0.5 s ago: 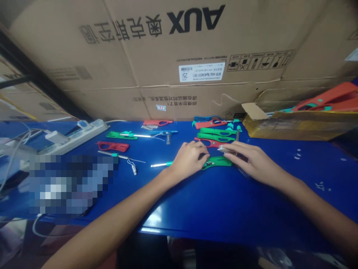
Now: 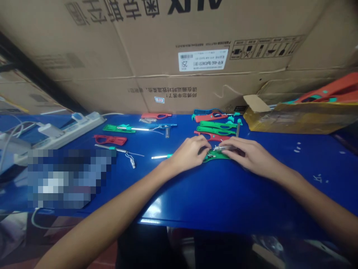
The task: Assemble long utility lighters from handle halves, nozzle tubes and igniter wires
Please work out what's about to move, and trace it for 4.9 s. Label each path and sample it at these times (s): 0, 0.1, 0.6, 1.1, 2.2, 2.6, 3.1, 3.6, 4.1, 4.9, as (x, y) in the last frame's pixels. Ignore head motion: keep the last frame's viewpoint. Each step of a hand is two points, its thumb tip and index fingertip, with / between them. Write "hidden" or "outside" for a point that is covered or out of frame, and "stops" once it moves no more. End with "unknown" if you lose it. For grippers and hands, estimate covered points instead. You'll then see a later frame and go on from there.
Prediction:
left hand: (208, 148)/(213, 150) (208, 149)/(213, 151) (208, 149)/(213, 152) (208, 149)/(212, 153) (210, 151)/(214, 154) (211, 150)/(215, 153) (212, 150)/(216, 153) (211, 150)/(213, 150) (210, 149)/(210, 152) (204, 163)/(204, 155)

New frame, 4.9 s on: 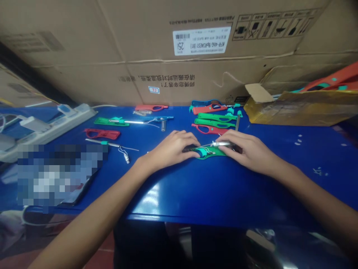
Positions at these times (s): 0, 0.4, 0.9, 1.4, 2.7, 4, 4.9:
small translucent gas cartridge: (224, 144) (222, 147) (222, 149) (221, 150) (221, 155) (223, 149) (222, 148)
left hand: (201, 157)/(201, 149) (200, 158)/(200, 151) (199, 153)/(198, 153) (201, 167)/(199, 154) (201, 166)/(201, 153) (190, 149)/(190, 147) (191, 148)/(200, 146)
right hand: (220, 148)/(215, 144) (221, 151)/(216, 148) (220, 151)/(213, 148) (222, 152)/(214, 149) (221, 157)/(210, 155) (228, 154)/(221, 152) (226, 153)/(219, 151)

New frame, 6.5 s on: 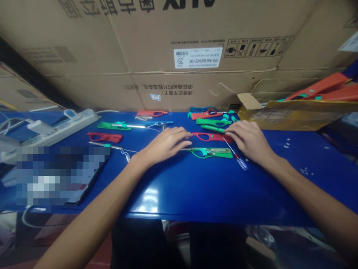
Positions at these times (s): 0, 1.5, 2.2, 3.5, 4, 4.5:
green handle cover half: (216, 129) (214, 141) (212, 152) (212, 152) (207, 150) (210, 151)
left hand: (190, 143)/(193, 138) (196, 152)/(194, 144) (192, 154)/(189, 150) (191, 154)/(187, 155) (189, 153)/(184, 154) (194, 150)/(195, 146)
right hand: (227, 134)/(224, 135) (222, 145)/(222, 137) (221, 158)/(223, 151) (221, 156)/(220, 150) (223, 150)/(221, 146) (220, 156)/(221, 151)

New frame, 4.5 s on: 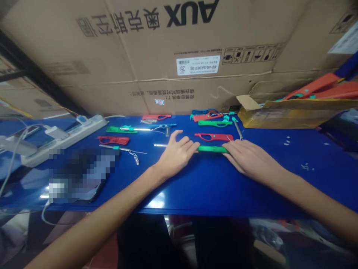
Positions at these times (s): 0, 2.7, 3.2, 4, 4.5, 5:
green lighter body with metal nozzle tube: (207, 150) (231, 155) (230, 155) (227, 151) (217, 129) (213, 143)
green handle cover half: (213, 149) (233, 160) (233, 160) (232, 156) (223, 134) (219, 146)
right hand: (222, 153)/(223, 149) (225, 163)/(227, 176) (225, 165)/(226, 176) (224, 159)/(231, 172) (221, 127)/(220, 143) (216, 143)/(221, 157)

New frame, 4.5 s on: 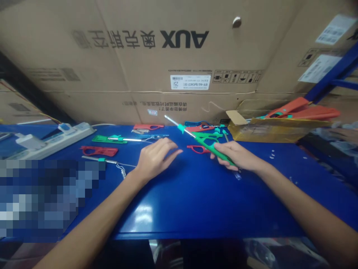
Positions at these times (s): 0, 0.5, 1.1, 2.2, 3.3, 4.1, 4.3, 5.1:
green lighter body with metal nozzle tube: (210, 143) (205, 158) (200, 156) (198, 162) (198, 159) (209, 182) (210, 177) (209, 156)
green handle cover half: (215, 149) (211, 161) (205, 156) (202, 161) (202, 158) (216, 184) (218, 181) (212, 160)
left hand: (179, 151)/(177, 148) (174, 148)/(177, 145) (186, 155)/(188, 145) (193, 162)/(195, 155) (185, 156)/(190, 153) (195, 168)/(207, 166) (193, 165)/(205, 162) (184, 149)/(185, 139)
right hand: (213, 142)/(212, 157) (208, 158)/(213, 172) (211, 161)/(200, 154) (205, 164)/(197, 161) (203, 163)/(200, 155) (199, 172)/(200, 182) (199, 176)/(205, 188) (198, 159)/(203, 163)

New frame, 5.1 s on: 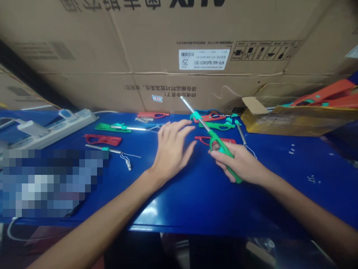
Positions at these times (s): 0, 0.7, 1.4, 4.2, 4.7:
green lighter body with metal nozzle tube: (222, 149) (210, 158) (209, 156) (186, 150) (185, 151)
green handle cover half: (225, 154) (215, 161) (214, 160) (186, 156) (185, 157)
left hand: (193, 141)/(194, 130) (190, 132)/(189, 139) (197, 137)/(203, 142) (190, 138)/(198, 138) (191, 137)/(196, 138)
right hand: (209, 152)/(213, 156) (203, 166)/(209, 170) (201, 166)/(207, 165) unknown

